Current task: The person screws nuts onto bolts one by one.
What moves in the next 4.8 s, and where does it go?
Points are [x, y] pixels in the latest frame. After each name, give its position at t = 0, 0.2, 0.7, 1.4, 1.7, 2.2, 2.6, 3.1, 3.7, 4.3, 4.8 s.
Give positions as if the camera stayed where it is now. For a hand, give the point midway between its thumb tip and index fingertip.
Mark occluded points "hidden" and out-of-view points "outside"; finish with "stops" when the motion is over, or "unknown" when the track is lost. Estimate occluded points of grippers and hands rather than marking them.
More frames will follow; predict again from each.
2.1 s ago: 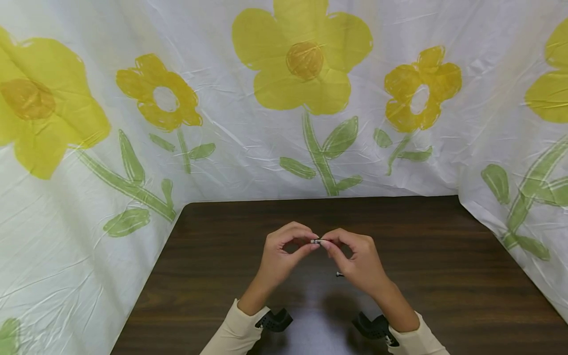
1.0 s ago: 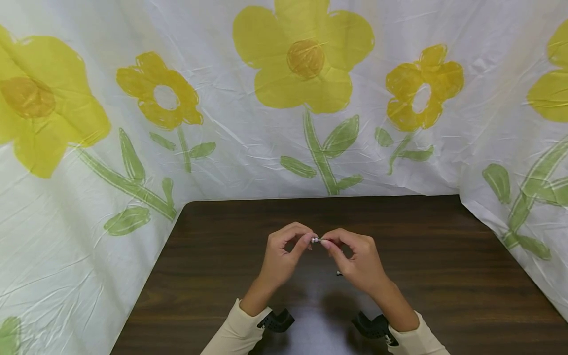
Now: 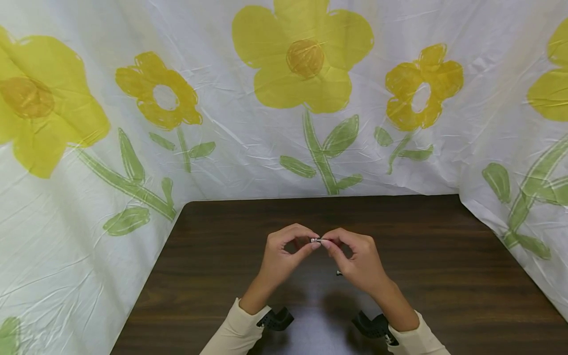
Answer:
silver bolt: [318, 240] [318, 240] [318, 240] [317, 239] [317, 239] [318, 237] [318, 236] [319, 240] [307, 252] [296, 267] [291, 277]
silver hex nut: [315, 240] [315, 240] [315, 240] [314, 239] [314, 239] [315, 237] [314, 236] [316, 240] [305, 252] [294, 267] [288, 277]
left hand: [314, 243] [313, 241] [314, 243] [313, 242] [313, 241] [311, 239] [310, 238] [311, 242] [301, 253] [290, 269] [285, 279]
right hand: [319, 245] [319, 245] [320, 244] [319, 245] [318, 245] [320, 242] [317, 241] [319, 242] [308, 257] [296, 270] [290, 279]

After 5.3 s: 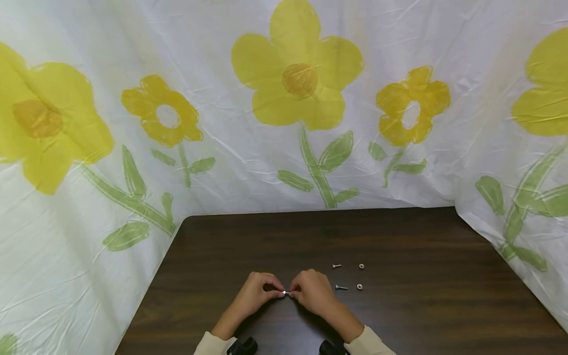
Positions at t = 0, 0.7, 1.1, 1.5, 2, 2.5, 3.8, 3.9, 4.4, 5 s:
left hand: [282, 294] [281, 295] [282, 295] [284, 291] [305, 282] [324, 285] [338, 287] stops
right hand: [285, 295] [285, 295] [286, 295] [297, 290] [321, 287] [349, 287] [357, 285] stops

